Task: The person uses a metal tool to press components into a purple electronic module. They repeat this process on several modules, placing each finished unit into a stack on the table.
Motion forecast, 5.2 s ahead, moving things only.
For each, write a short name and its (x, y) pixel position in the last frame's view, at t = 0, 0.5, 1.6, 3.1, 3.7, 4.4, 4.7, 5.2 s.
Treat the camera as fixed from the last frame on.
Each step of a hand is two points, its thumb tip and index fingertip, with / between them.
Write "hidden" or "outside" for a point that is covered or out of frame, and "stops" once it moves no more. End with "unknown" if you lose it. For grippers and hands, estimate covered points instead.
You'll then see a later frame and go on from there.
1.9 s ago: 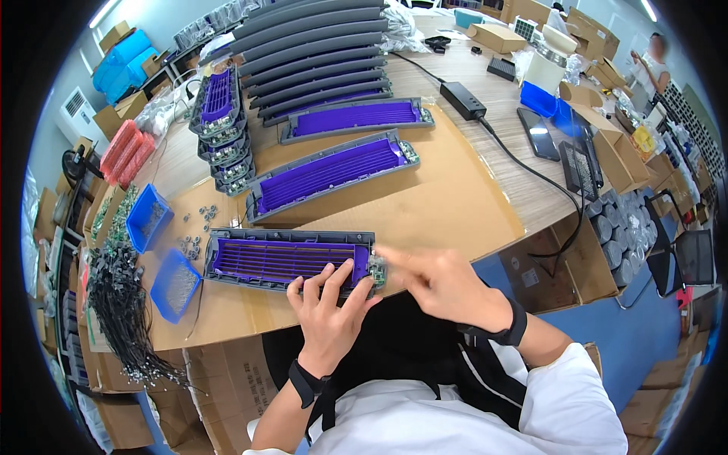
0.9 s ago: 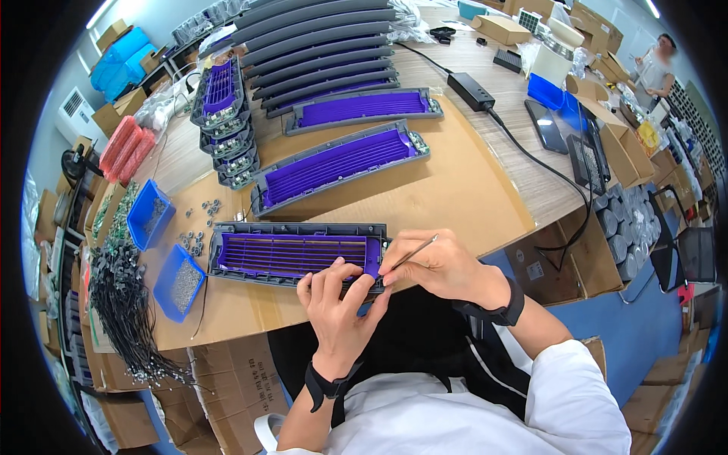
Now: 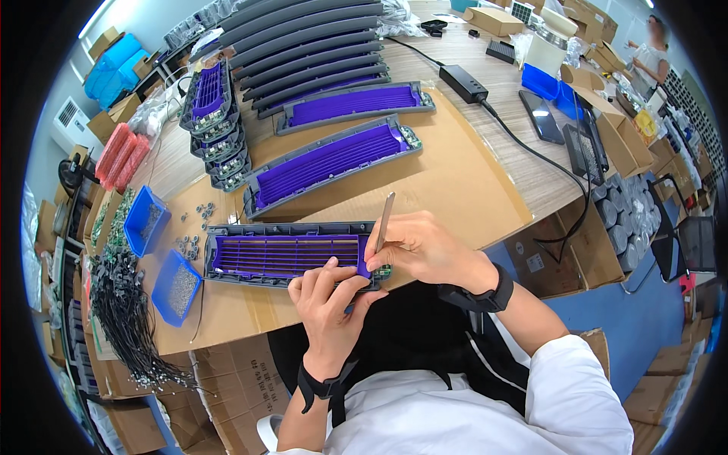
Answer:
metal tweezers: (383, 226) (364, 230) (381, 246) (340, 261) (374, 249) (366, 251) (416, 241) (405, 249)
gray module with purple grille: (296, 254) (295, 254) (282, 255) (279, 249) (283, 254) (285, 251) (289, 251) (290, 250)
left hand: (383, 292)/(364, 282) (384, 293)/(363, 281) (366, 293)/(336, 279) (293, 284)/(284, 273) (318, 285)/(312, 275) (343, 283)/(335, 273) (348, 283)/(341, 277) (348, 285)/(340, 278)
right hand: (372, 261)/(371, 257) (367, 263)/(368, 258) (378, 263)/(380, 256) (312, 278)/(311, 276) (336, 273)/(340, 273) (340, 275)/(341, 272) (373, 267)/(375, 262) (373, 272)/(371, 267)

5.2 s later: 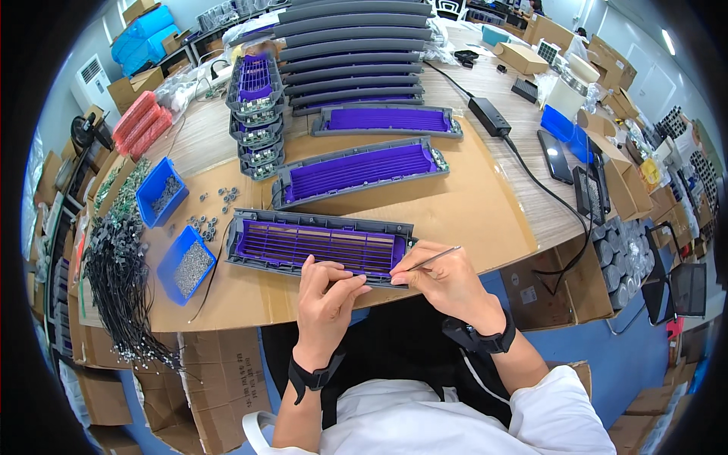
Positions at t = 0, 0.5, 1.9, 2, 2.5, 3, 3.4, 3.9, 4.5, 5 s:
metal tweezers: (429, 260) (476, 221) (375, 257) (365, 222) (476, 158) (414, 87) (378, 223) (357, 310) (317, 292) (331, 282)
gray module with purple grille: (320, 246) (323, 246) (317, 247) (323, 250) (425, 165) (383, 115) (377, 113) stops
gray module with purple grille: (359, 171) (359, 171) (359, 171) (359, 171) (359, 171) (359, 171) (360, 187) (361, 241) (354, 248) (358, 247)
left hand: (367, 288)/(362, 280) (388, 292)/(376, 275) (398, 297)/(390, 285) (406, 303)/(399, 287) (324, 302)/(322, 293) (315, 279)/(309, 273) (273, 281)/(255, 262) (317, 327)/(307, 325) (340, 333)/(328, 326) (337, 309)/(318, 267)
right hand: (396, 278)/(394, 273) (449, 242)/(445, 243) (394, 259)/(398, 251) (381, 246)/(388, 227) (489, 170)/(489, 156) (427, 106)/(427, 89) (401, 216)/(390, 205) (381, 304)/(362, 299) (323, 303)/(330, 296) (350, 293)/(342, 287)

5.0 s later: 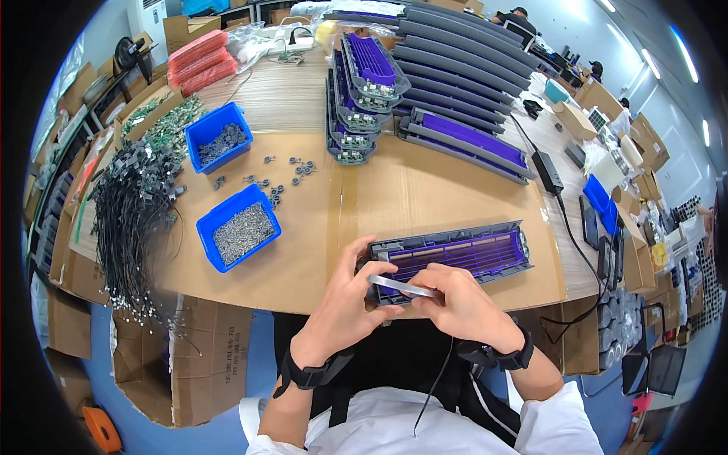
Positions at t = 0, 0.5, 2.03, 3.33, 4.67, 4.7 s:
metal tweezers: (403, 287) (392, 283) (417, 320) (426, 301) (445, 311) (447, 313)
gray module with purple grille: (448, 260) (450, 260) (454, 264) (419, 259) (410, 250) (409, 250)
left hand: (397, 313)/(393, 269) (393, 312)/(390, 293) (390, 310)/(386, 297) (381, 291)/(393, 281) (403, 294)/(424, 285) (401, 291)/(422, 283)
right hand: (421, 301)/(412, 293) (417, 296)/(413, 292) (445, 309)/(423, 301) (452, 291)/(428, 282) (473, 300)/(455, 293) (476, 299)/(458, 292)

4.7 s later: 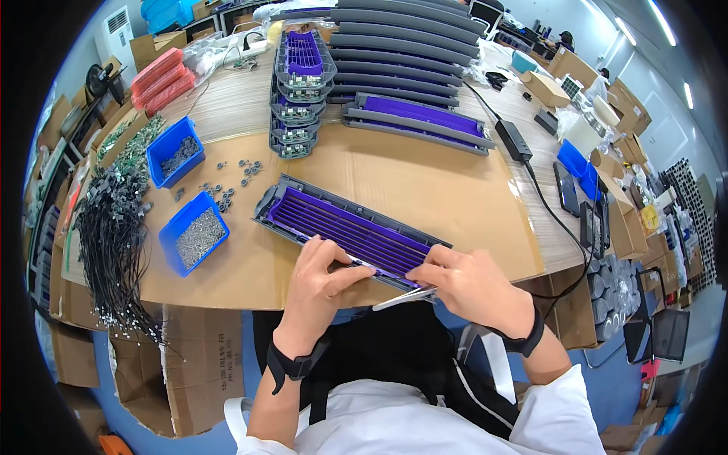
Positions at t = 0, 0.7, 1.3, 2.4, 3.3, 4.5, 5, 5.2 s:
metal tweezers: (404, 298) (428, 264) (401, 276) (405, 269) (403, 273) (405, 267) hidden hidden
gray module with purple grille: (351, 235) (339, 228) (337, 228) (335, 226) (336, 226) (346, 227) stops
left hand: (354, 279)/(372, 269) (393, 306)/(389, 281) (396, 305)/(387, 295) (397, 304)/(386, 293) (395, 303)/(388, 291) (391, 297)/(399, 284) stops
right hand: (435, 281)/(413, 275) (432, 287)/(428, 285) (415, 291)/(415, 287) (413, 278)/(403, 271) (413, 280)/(412, 271) (415, 280)/(417, 268) (434, 307)/(418, 267) (432, 310)/(414, 269)

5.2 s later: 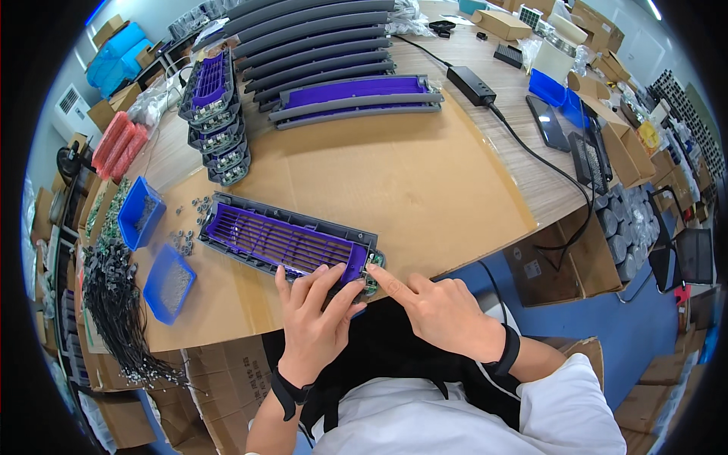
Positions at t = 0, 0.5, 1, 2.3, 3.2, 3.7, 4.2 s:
metal tweezers: hidden hidden (422, 206) (386, 244) (361, 223) (336, 276) (455, 156)
left hand: (360, 302)/(359, 284) (360, 304)/(361, 287) (359, 302)/(359, 282) (357, 301)/(348, 287) (362, 302)/(349, 287) (365, 300)/(351, 284) (388, 314)/(375, 302)
right hand: (411, 302)/(375, 264) (414, 308)/(370, 273) (399, 232)/(389, 222) (360, 276)/(363, 269) (382, 277)/(386, 267) (359, 271)/(362, 266) (457, 184)/(470, 169)

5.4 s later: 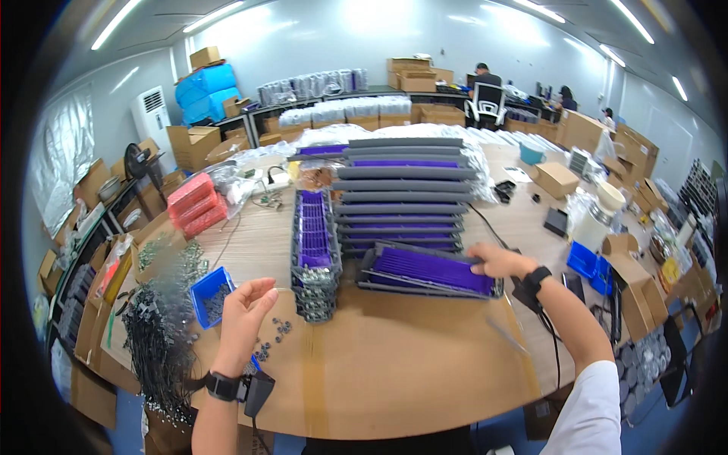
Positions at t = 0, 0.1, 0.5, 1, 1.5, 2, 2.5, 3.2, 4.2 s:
gray module with purple grille: (430, 281) (424, 281) (420, 295) (404, 324) (287, 227) (299, 227) (312, 225) (311, 222) (305, 221)
gray module with purple grille: (430, 267) (426, 269) (426, 289) (422, 320) (319, 216) (309, 210) (299, 216) (305, 207) (308, 202)
gray module with purple grille: (427, 289) (422, 289) (418, 304) (404, 332) (297, 239) (306, 242) (321, 240) (318, 237) (309, 238)
left hand: (276, 294)/(273, 283) (268, 274)/(262, 266) (300, 242)/(290, 248) (301, 252)/(308, 248) (303, 251)/(306, 246) (304, 244)/(302, 244) (290, 229)/(275, 210) (288, 213)/(302, 207) (277, 197)/(308, 201)
right hand: (471, 271)/(467, 259) (468, 275)/(462, 258) (453, 305)/(440, 282) (441, 341)/(438, 324) (329, 225)/(322, 235) (310, 196)/(329, 225) (339, 205)/(322, 220) (338, 213)/(320, 221) (330, 193)/(302, 210)

